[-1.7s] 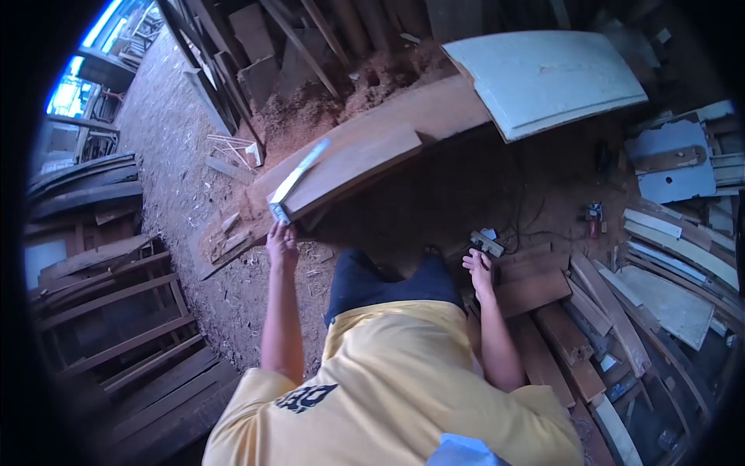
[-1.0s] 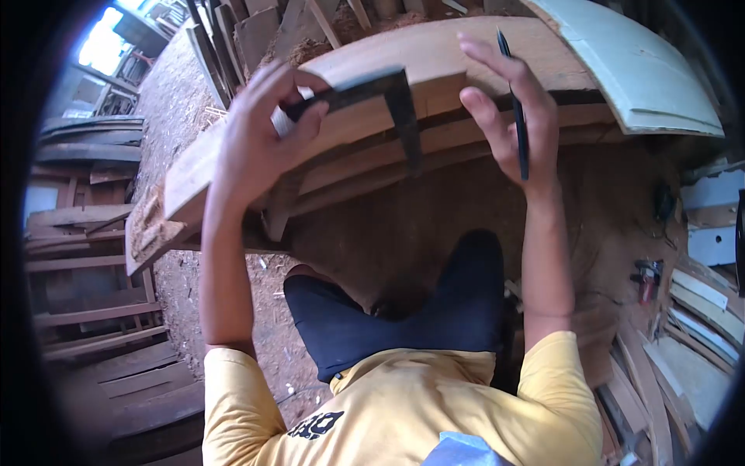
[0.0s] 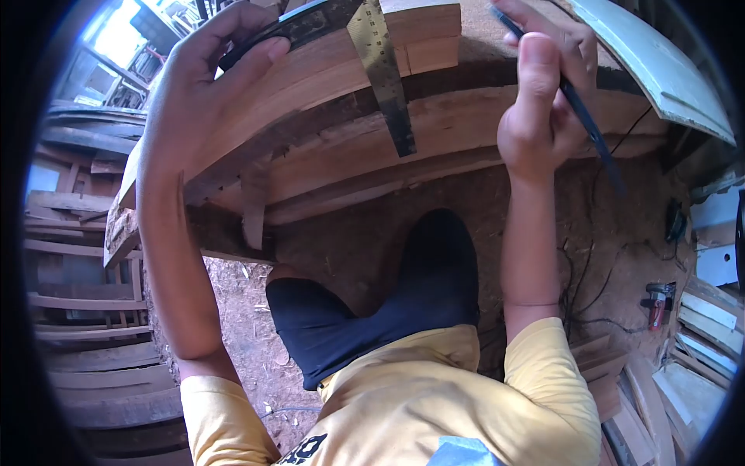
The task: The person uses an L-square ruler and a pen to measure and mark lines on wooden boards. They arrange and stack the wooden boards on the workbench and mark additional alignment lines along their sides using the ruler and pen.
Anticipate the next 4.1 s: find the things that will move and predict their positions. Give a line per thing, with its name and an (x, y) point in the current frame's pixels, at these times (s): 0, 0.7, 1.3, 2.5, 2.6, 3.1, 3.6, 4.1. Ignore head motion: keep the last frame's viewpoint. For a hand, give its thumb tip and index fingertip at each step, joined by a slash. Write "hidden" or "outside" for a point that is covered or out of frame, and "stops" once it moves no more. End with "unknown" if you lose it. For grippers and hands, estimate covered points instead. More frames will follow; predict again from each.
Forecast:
metal L-square ruler: (367, 33) (379, 33) (386, 40) (399, 44) (398, 43) (398, 38) (400, 36) (402, 29)
black pen: (565, 93) (459, 88) (455, 7) (510, 92) (510, 96) (492, 91) (478, 117) (557, 7)
left hand: (272, 45)/(271, 32) (288, 39)/(257, 45) (293, 40)/(265, 44) (300, 28)/(284, 27) (299, 28)/(283, 27) (297, 34)/(296, 20) (318, 31)/(297, 24) (312, 28)/(292, 29)
right hand: (512, 37)/(504, 1) (434, 43)/(428, 30) (420, 21)/(414, 6) (487, 62)/(489, 28) (483, 67)/(481, 33) (460, 56)/(459, 29) (450, 71)/(444, 61) outside

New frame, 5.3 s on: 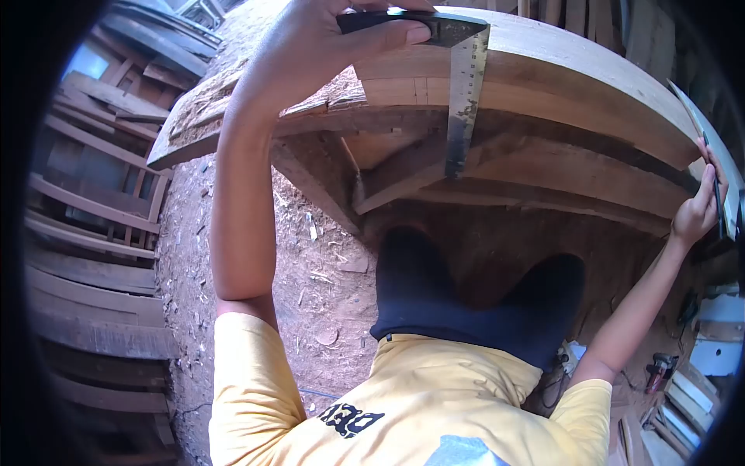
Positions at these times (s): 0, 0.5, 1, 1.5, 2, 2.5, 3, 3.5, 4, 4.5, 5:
metal L-square ruler: (468, 56) (409, 57) (410, 58) (425, 59) (430, 63) (433, 76) (435, 82) (426, 81) (424, 68) (421, 44) (423, 49)
black pen: (712, 181) (716, 182) (716, 183) (716, 184) (693, 202) (647, 130) (658, 129) (665, 133) (545, 154) (423, 136) (405, 146)
thick wooden board: (559, 72) (563, 67) (564, 65) (565, 63) (549, 62) (538, 61) (534, 56) (529, 57) (547, 53) stops
left hand: (418, 30)/(421, 7) (374, 27)/outside (373, 31)/(390, 3) (385, 26)/(398, 2) (403, 22)/outside (406, 23)/outside (400, 23)/outside (392, 22)/outside stops

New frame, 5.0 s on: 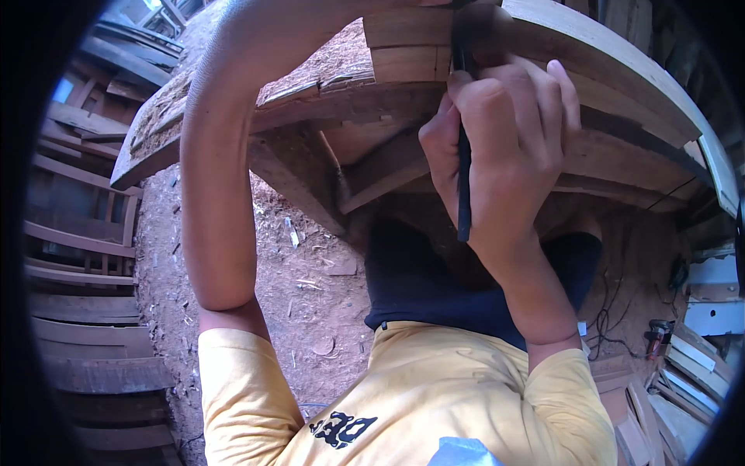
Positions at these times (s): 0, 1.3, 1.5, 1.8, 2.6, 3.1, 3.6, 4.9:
metal L-square ruler: (480, 29) (457, 3) (457, 1) (454, 13) (455, 9) outside (694, 103) (689, 110)
black pen: (463, 149) (462, 121) (462, 117) (437, 147) (442, 154) (684, 200) (731, 229) (708, 136)
right hand: (454, 104)/(453, 85) (444, 84)/(444, 65) (440, 80)/(438, 63) (430, 106)/(426, 92) (426, 111)/(435, 99) (696, 179)/(680, 142) (739, 217)/(734, 194) (701, 129)/(699, 114)

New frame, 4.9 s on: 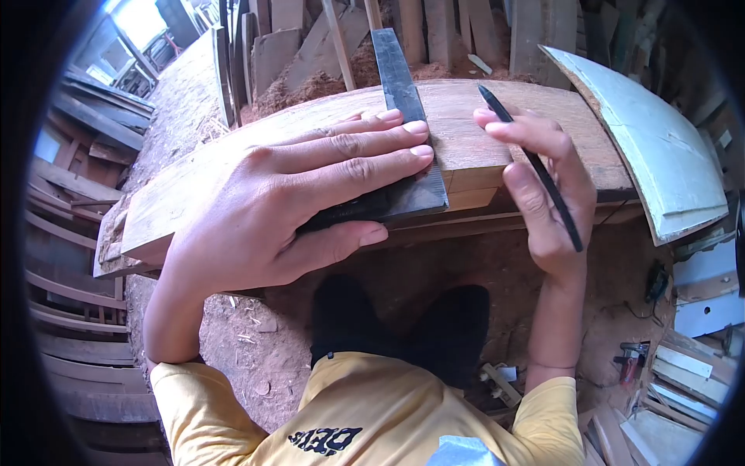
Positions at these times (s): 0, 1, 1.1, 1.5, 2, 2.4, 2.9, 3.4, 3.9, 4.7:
metal L-square ruler: (413, 157) (418, 147) (418, 143) (427, 136) (433, 137) (434, 139) (433, 142) (321, 139) (54, 240) (150, 227)
black pen: (537, 165) (536, 78) (540, 80) (611, 107) (589, 119) (576, 115) (565, 121) (544, 154) (232, 108) (95, 121)
thick wooden board: (314, 157) (314, 157) (314, 157) (314, 157) (314, 157) (314, 157) (314, 157) (314, 157) (260, 170) (176, 197)
left hand: (378, 241)/(421, 152) (370, 232)/(418, 156) (369, 232)/(419, 157) (384, 231)/(426, 154) (399, 240)/(431, 149) (400, 232)/(433, 149) (398, 228)/(432, 151) (259, 205)/(274, 154) (66, 271)/(70, 254) (149, 243)/(164, 254)
right hand: (506, 161)/(497, 130) (476, 63)/(482, 95) (468, 63)/(478, 99) (544, 112)/(541, 136) (530, 117)/(524, 126) (510, 117)/(510, 127) (498, 130)/(497, 142) (488, 188)/(506, 136) (232, 164)/(225, 118) (99, 139)/(105, 143)

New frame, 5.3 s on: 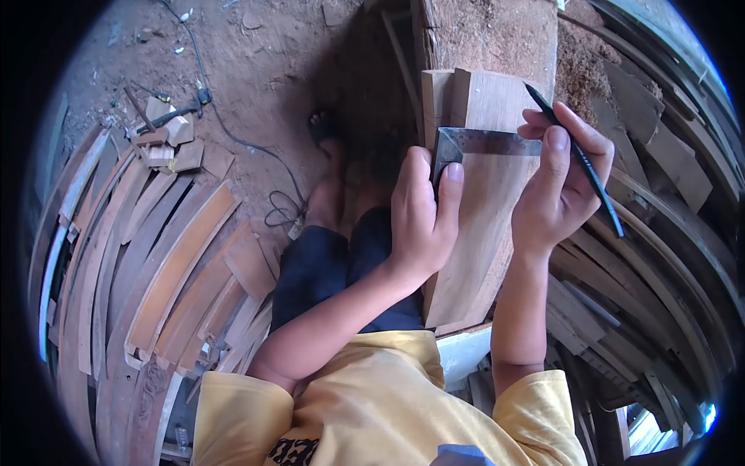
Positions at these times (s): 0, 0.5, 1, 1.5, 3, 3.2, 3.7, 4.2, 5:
metal L-square ruler: (468, 142) (456, 139) (454, 136) stops
black pen: (577, 157) (554, 136) (549, 134) (544, 132) (552, 136) (547, 139) (541, 139) (542, 142) (560, 251)
left hand: (453, 167)/(439, 178) (452, 165)/(442, 169) (443, 163)/(440, 166) (449, 163)/(440, 164) (449, 167)/(445, 174) (452, 168)/(439, 173) (456, 168)/(440, 172) (453, 168)/(437, 172) (412, 168)/(409, 170)
right hand: (561, 131)/(561, 111) (518, 119)/(522, 108) (507, 121)/(509, 111) (502, 124)/(501, 110) (518, 127)/(508, 115) (509, 132)/(501, 115) (503, 132)/(500, 115) (491, 130)/(492, 121) (529, 204)/(528, 184)

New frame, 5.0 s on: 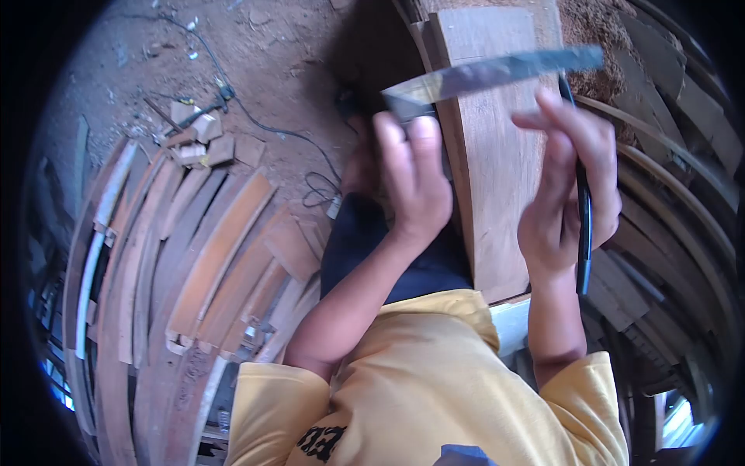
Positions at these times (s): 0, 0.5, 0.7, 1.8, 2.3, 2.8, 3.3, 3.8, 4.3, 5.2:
metal L-square ruler: (448, 84) (172, 81) (172, 74) (513, 268) stops
black pen: (580, 186) (525, 240) (547, 253) (505, 312) (515, 316) (505, 307) (504, 304) (497, 317) (501, 308) (500, 308)
thick wooden board: (495, 157) (499, 152) (533, 175) (491, 240) stops
left hand: (415, 119)/(415, 124) (141, 172)/(146, 142) (136, 165)/(155, 142) (524, 253)/(534, 244) (509, 253)/(532, 246) (509, 251)/(529, 249) stops
right hand: (535, 136)/(530, 114) (482, 240)/(535, 211) (516, 251)/(549, 222) (502, 299)/(514, 294) (515, 315)/(518, 294) (504, 296)/(513, 294) (503, 294)/(513, 292) (494, 303)/(503, 300) (499, 300)/(510, 296) (498, 298)/(510, 295)

